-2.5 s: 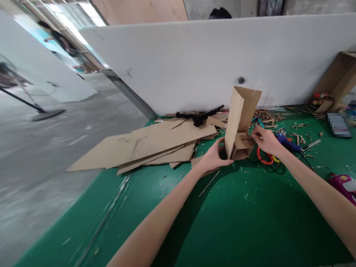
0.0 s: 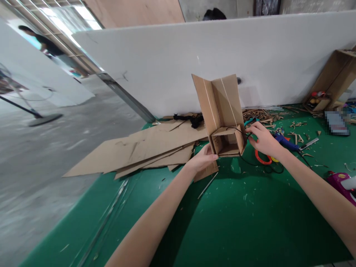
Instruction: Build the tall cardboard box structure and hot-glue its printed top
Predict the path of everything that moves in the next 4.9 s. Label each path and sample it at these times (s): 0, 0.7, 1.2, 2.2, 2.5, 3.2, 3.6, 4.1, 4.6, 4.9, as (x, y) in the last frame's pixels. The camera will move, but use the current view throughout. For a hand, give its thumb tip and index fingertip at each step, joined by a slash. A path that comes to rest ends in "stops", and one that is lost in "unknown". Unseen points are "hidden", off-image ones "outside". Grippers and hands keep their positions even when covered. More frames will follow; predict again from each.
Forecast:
tall cardboard box structure: (222, 120) (224, 120) (225, 119) (218, 113) (219, 113) (225, 115) (219, 112) (213, 109) (211, 106) (212, 106)
thin black cord: (245, 134) (246, 137) (250, 130) (243, 134) (244, 134) (255, 130) (244, 134) (245, 133) (248, 134) (243, 135)
left hand: (218, 156)/(222, 141) (217, 158)/(221, 142) (217, 157)/(220, 143) (219, 154)/(219, 138) (217, 153)/(219, 138) (217, 156)/(219, 140) (216, 155)/(217, 139) (213, 153)/(214, 136) stops
right hand: (250, 137)/(244, 135) (248, 141)/(250, 140) (254, 132)/(253, 129) (238, 138)/(244, 143) (242, 136)/(250, 140) (263, 130)/(261, 122) (248, 144)/(244, 142) (257, 134)/(252, 137) (276, 136)/(273, 135) (248, 141)/(247, 137)

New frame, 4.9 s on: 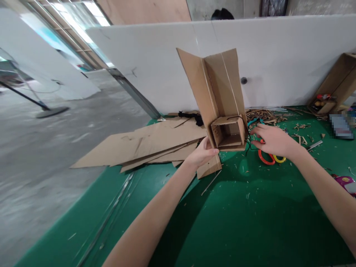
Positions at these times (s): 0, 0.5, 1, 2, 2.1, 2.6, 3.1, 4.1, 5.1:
tall cardboard box structure: (219, 105) (218, 104) (223, 105) (209, 97) (211, 99) (226, 109) (232, 130) (235, 138) (235, 139)
thin black cord: (248, 134) (250, 133) (244, 126) (235, 108) (237, 110) (245, 116) hidden hidden hidden
left hand: (218, 150)/(219, 135) (217, 150)/(218, 134) (220, 147)/(223, 131) (232, 147)/(224, 132) (235, 150)/(226, 135) (241, 153)/(232, 135) (246, 150)/(245, 153) (235, 155)/(241, 144) (236, 155)/(244, 141)
right hand: (253, 141)/(252, 136) (272, 131)/(268, 134) (263, 138)/(259, 131) (233, 152)/(231, 149) (233, 148)/(235, 147) (236, 152)/(240, 150) (240, 153)/(243, 156) (235, 159)/(237, 158) (239, 157)/(238, 158)

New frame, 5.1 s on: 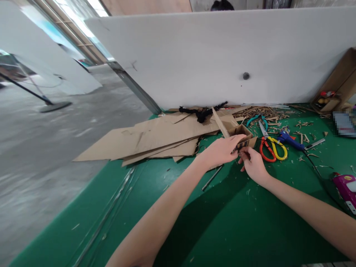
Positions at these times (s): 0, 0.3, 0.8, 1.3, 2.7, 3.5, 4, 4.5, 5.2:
left hand: (237, 151)/(245, 137) (237, 152)/(245, 138) (236, 152)/(245, 137) (236, 152)/(246, 136) (238, 153)/(243, 137) (238, 154)/(245, 137) (238, 153)/(244, 137) (238, 152)/(243, 137) (234, 149)/(233, 150)

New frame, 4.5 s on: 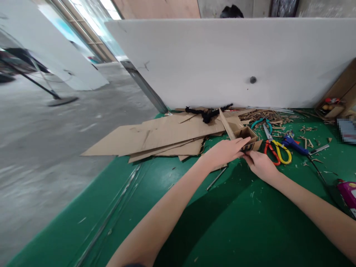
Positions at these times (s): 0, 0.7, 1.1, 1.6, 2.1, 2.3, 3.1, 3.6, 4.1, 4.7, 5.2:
tall cardboard box structure: (241, 133) (241, 133) (241, 133) (241, 132) (242, 132) (242, 132) (241, 130) (240, 116) (246, 117) (249, 121) (252, 130)
thin black cord: (245, 151) (244, 149) (245, 149) (246, 148) (247, 149) (247, 149) (247, 147) (251, 135) (254, 123) (257, 128) (257, 135)
left hand: (244, 153)/(250, 139) (240, 151)/(239, 151) (243, 150)/(241, 152) (243, 149)/(240, 151) (243, 149)/(241, 151) (242, 150)/(241, 152) (240, 150)/(240, 151) (241, 143)/(244, 144) (233, 145)/(240, 146) (242, 142)/(241, 140) (237, 146)/(241, 148)
right hand: (243, 158)/(245, 159) (243, 154)/(241, 158) (242, 154)/(243, 158) (242, 151)/(242, 156) (242, 150)/(245, 156) (244, 152)/(250, 154) (246, 150)/(251, 153) (263, 135)/(260, 133) (256, 141)/(256, 141) (254, 143)/(252, 142) (253, 149)/(248, 149)

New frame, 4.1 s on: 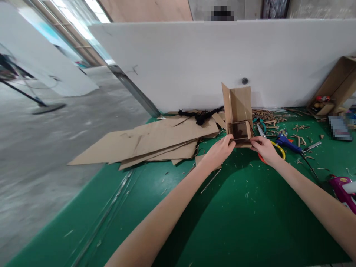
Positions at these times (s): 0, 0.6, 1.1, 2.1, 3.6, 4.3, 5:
tall cardboard box structure: (238, 119) (241, 122) (244, 131) (239, 126) (228, 129) (233, 127) (229, 128)
thin black cord: (247, 124) (249, 128) (249, 136) (247, 134) (241, 136) stops
left hand: (226, 147)/(233, 147) (235, 144)/(234, 141) (230, 148)/(234, 150) (236, 157)/(238, 157) (240, 162)/(240, 155) (237, 163)/(247, 154) (235, 162)/(244, 153)
right hand: (250, 142)/(250, 141) (247, 144)/(245, 143) (246, 150)/(241, 150) (241, 154)/(241, 156) (239, 155)/(243, 154) stops

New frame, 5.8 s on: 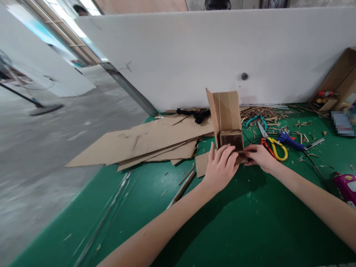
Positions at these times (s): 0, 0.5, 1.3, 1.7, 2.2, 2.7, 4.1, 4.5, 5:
tall cardboard box structure: (228, 127) (227, 127) (229, 130) (228, 129) (228, 130) (230, 134) (228, 127) stops
left hand: (236, 159)/(237, 155) (247, 175)/(243, 174) (224, 88)/(227, 86) (212, 87)/(213, 76) (209, 91)/(212, 81) (231, 99)/(237, 96) (237, 171)/(241, 165) (238, 166)/(242, 160) (239, 164)/(241, 160)

